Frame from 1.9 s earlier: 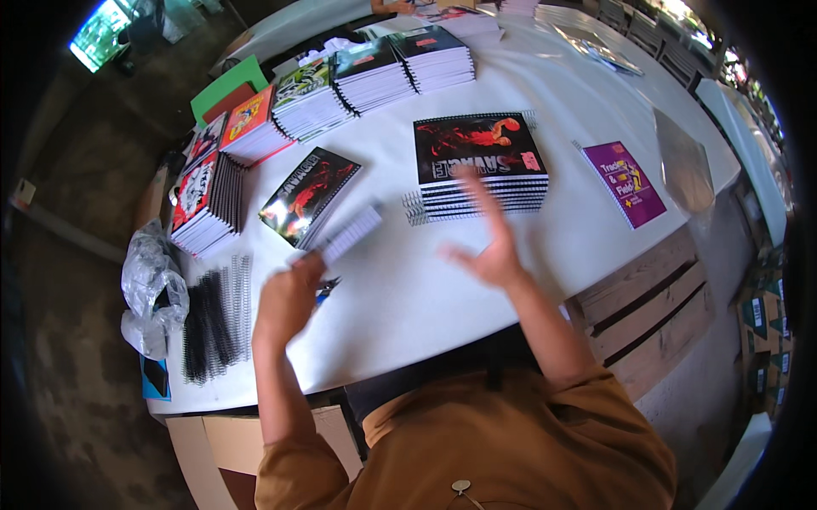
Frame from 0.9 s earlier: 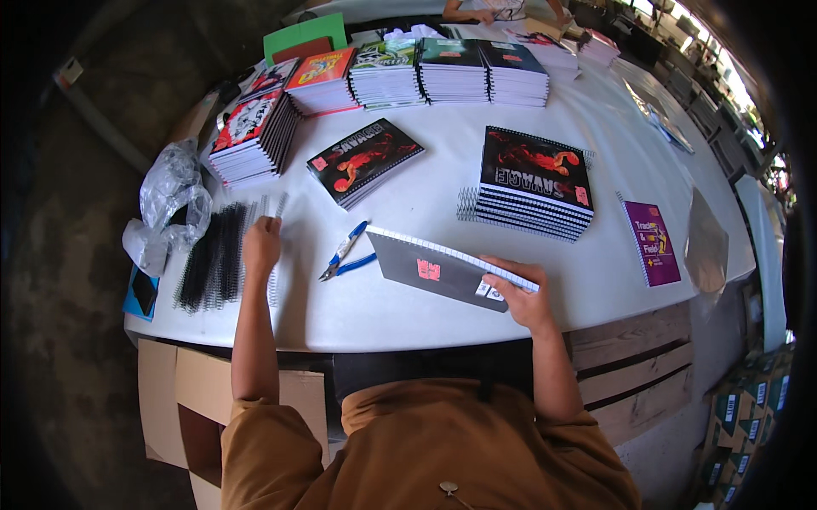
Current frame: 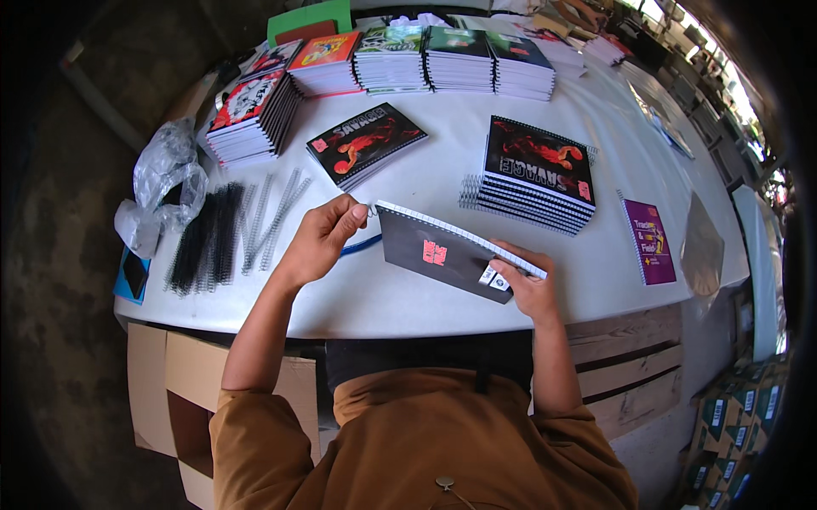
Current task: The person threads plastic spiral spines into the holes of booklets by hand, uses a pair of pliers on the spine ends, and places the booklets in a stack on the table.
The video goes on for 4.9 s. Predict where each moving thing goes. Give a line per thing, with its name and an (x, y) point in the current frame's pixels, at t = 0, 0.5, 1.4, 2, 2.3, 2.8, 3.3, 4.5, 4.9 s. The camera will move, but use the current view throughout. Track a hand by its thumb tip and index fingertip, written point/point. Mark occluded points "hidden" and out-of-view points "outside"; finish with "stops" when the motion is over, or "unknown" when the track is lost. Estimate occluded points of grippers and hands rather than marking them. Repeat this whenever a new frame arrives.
black Savage booklet: (453, 255) (454, 259) (456, 278) (449, 302) (445, 310) (446, 297) (428, 280) (404, 255) (401, 273)
plastic spiral spine: (357, 215) (355, 212) (397, 221) hidden hidden hidden (401, 249) (417, 233) (433, 256)
left hand: (363, 206)/(359, 225) (375, 227)/(376, 206) (361, 212)/(369, 184) (389, 249)/(373, 198) (392, 256)/(374, 200) (395, 268)/(376, 207) (401, 283)/(379, 217) (476, 351)/(470, 272) (473, 291)/(488, 272)
right hand: (494, 263)/(490, 241) (494, 270)/(492, 246) (480, 287)/(465, 258) (451, 306)/(445, 285) (447, 314)/(440, 293) (443, 310)/(437, 283) (432, 301)/(421, 273) (439, 295)/(442, 252) (443, 295)/(442, 275)

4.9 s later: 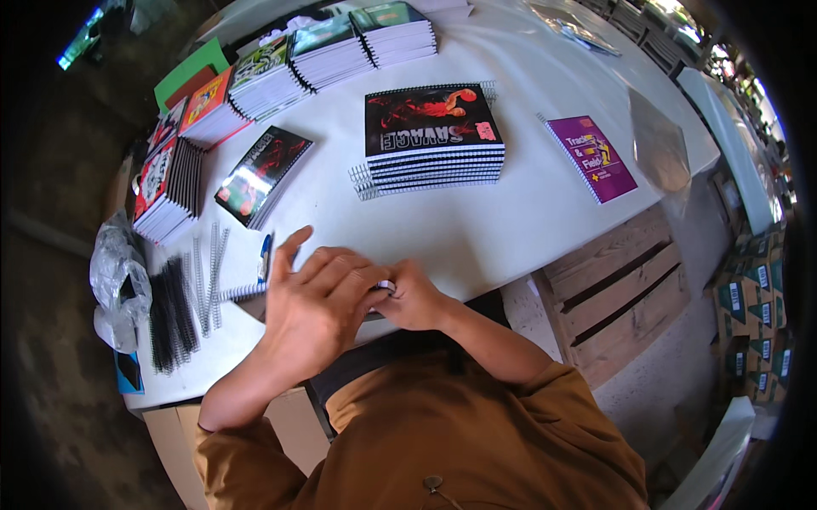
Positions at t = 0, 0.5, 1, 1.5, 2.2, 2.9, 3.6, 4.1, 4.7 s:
black Savage booklet: (306, 298) (421, 64) (427, 115) stops
black Savage booklet: (263, 175) (263, 175) (263, 175) (261, 178) (351, 263) (351, 266) (359, 257) (375, 255) (374, 259)
plastic spiral spine: (300, 286) (439, 105) (434, 141) (434, 148) stops
plastic spiral spine: hidden hidden hidden hidden hidden hidden (252, 252) (275, 254) (241, 248)
left hand: (371, 296)/(374, 273) (365, 123)/(360, 102) (351, 143)/(350, 138) (260, 194)/(259, 187) (321, 289)/(314, 266) (251, 255)/(242, 229) (240, 261)/(245, 262) (269, 244)/(281, 271) (281, 261)/(281, 242)
right hand: (359, 302)/(351, 283) (509, 126)/(503, 113) (487, 132)/(494, 114) (499, 143)/(520, 116) (391, 274)/(386, 252) (385, 266)/(369, 242) (396, 256)/(384, 233) (415, 250)/(406, 230) (412, 253)/(405, 234)

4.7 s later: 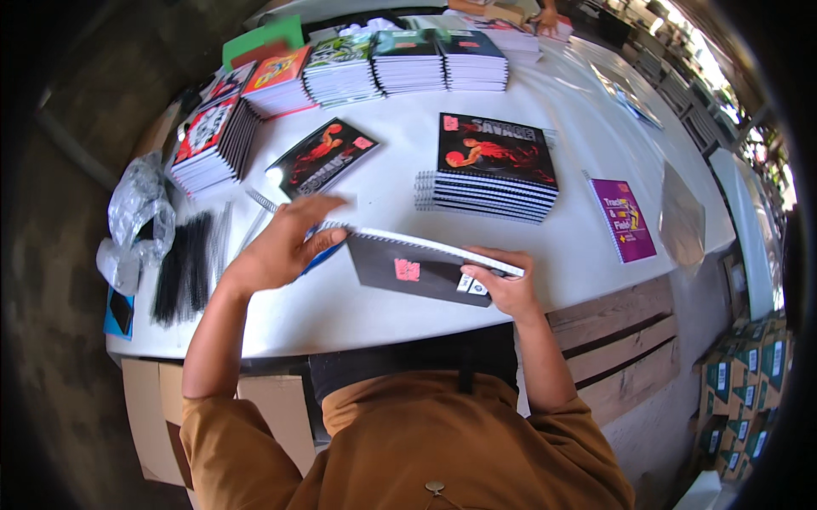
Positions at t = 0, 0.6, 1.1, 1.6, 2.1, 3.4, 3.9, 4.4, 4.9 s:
black Savage booklet: (428, 266) (434, 284) (426, 287) (390, 283) (414, 304) (374, 266) (387, 279) (360, 276) (483, 70)
plastic spiral spine: (306, 219) (337, 223) (317, 233) (297, 244) (324, 260) (351, 238) (371, 275) (364, 263) (538, 59)
left hand: (345, 243)/(349, 225) (333, 251)/(330, 223) (329, 249)/(320, 235) (350, 295)/(314, 241) (332, 286)/(251, 233) (430, 354)/(423, 286) (449, 350)/(433, 287) (422, 299)/(435, 275) (473, 140)/(470, 116)
right hand: (468, 270)/(466, 251) (443, 286)/(429, 262) (433, 289)/(421, 266) (434, 298)/(420, 274) (435, 319)/(429, 295) (425, 297)/(418, 266) (402, 309)/(400, 274) (405, 297)/(405, 270) (565, 167)/(584, 159)

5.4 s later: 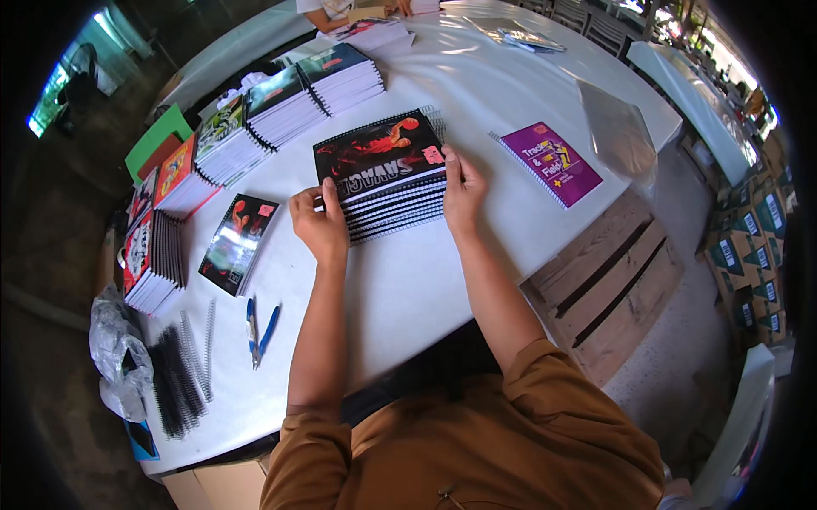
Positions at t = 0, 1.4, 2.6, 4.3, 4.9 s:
black Savage booklet: (239, 242) (326, 307) (334, 299) (335, 313) (328, 350)
plastic spiral spine: hidden hidden (165, 342) (234, 319) (239, 342)
left hand: (328, 180)/(323, 192) (288, 338)/(280, 317) (153, 340)/(162, 334) (256, 330)/(246, 317) (303, 361)/(219, 334)
right hand: (449, 154)/(445, 146) (359, 290)/(357, 281) (368, 285)/(356, 268) (379, 305)/(354, 295) (368, 341)/(347, 326)

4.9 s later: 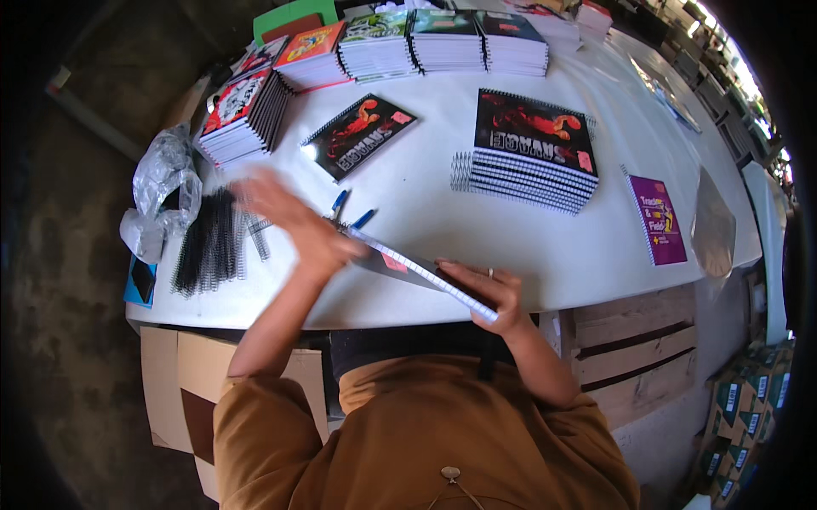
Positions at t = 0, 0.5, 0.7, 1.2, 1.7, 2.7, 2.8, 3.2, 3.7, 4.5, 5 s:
black Savage booklet: (419, 274) (424, 281) (435, 269) (424, 280) (424, 279) (456, 253) (455, 253) (422, 256) (433, 261) (441, 244) (418, 254)
plastic spiral spine: (325, 224) (326, 229) (354, 222) (363, 237) (347, 232) (386, 199) (370, 188) (371, 225) (404, 227) (422, 223) (423, 245)
left hand: (379, 274)/(309, 207) (410, 306)/(368, 261) (422, 337)/(404, 277) (434, 342)/(410, 276) (420, 315)/(382, 253) (447, 189)/(412, 200) (457, 208)/(421, 196) (417, 317)/(388, 236) (450, 331)/(436, 247) (476, 305)/(476, 236) (466, 273)/(478, 251)
right hand: (459, 284)/(452, 260) (456, 295)/(449, 270) (464, 291)/(454, 267) (439, 299)/(436, 272) (441, 297)/(430, 274) (462, 246)/(455, 226) (460, 250)/(454, 226) (449, 274)/(436, 249) (440, 267)/(433, 243) (444, 271)/(443, 242) (436, 267)/(435, 253)

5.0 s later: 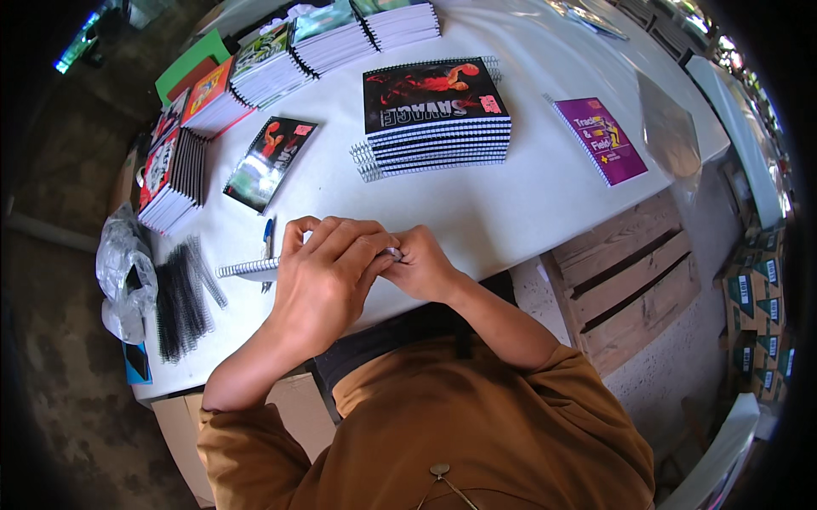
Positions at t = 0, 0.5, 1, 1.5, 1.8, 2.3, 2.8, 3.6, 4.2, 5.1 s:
black Savage booklet: (319, 266) (430, 84) (434, 90) stops
black Savage booklet: (269, 162) (269, 162) (269, 162) (266, 168) (263, 147) (355, 239) (354, 243) (367, 240) (374, 230) (373, 231)
plastic spiral spine: (300, 263) (444, 76) (441, 119) stops
plastic spiral spine: hidden hidden hidden hidden hidden hidden (201, 264) (187, 271) (224, 244) (241, 224)
left hand: (384, 266)/(384, 242) (343, 107)/(328, 90) (365, 115)/(363, 123) (275, 184)/(268, 182) (233, 215)/(232, 205) (322, 268)/(324, 252) (207, 256)/(196, 259) (190, 260)/(181, 259) (231, 242)/(246, 228) (281, 239)/(270, 225)
right hand: (364, 266)/(359, 253) (500, 93)/(508, 77) (502, 105)/(504, 91) (511, 120)/(534, 94) (397, 179)/(396, 157) (394, 239)/(396, 227) (392, 237)/(367, 216) (410, 233)/(394, 213) (422, 224)/(413, 198) (420, 226)/(407, 207)

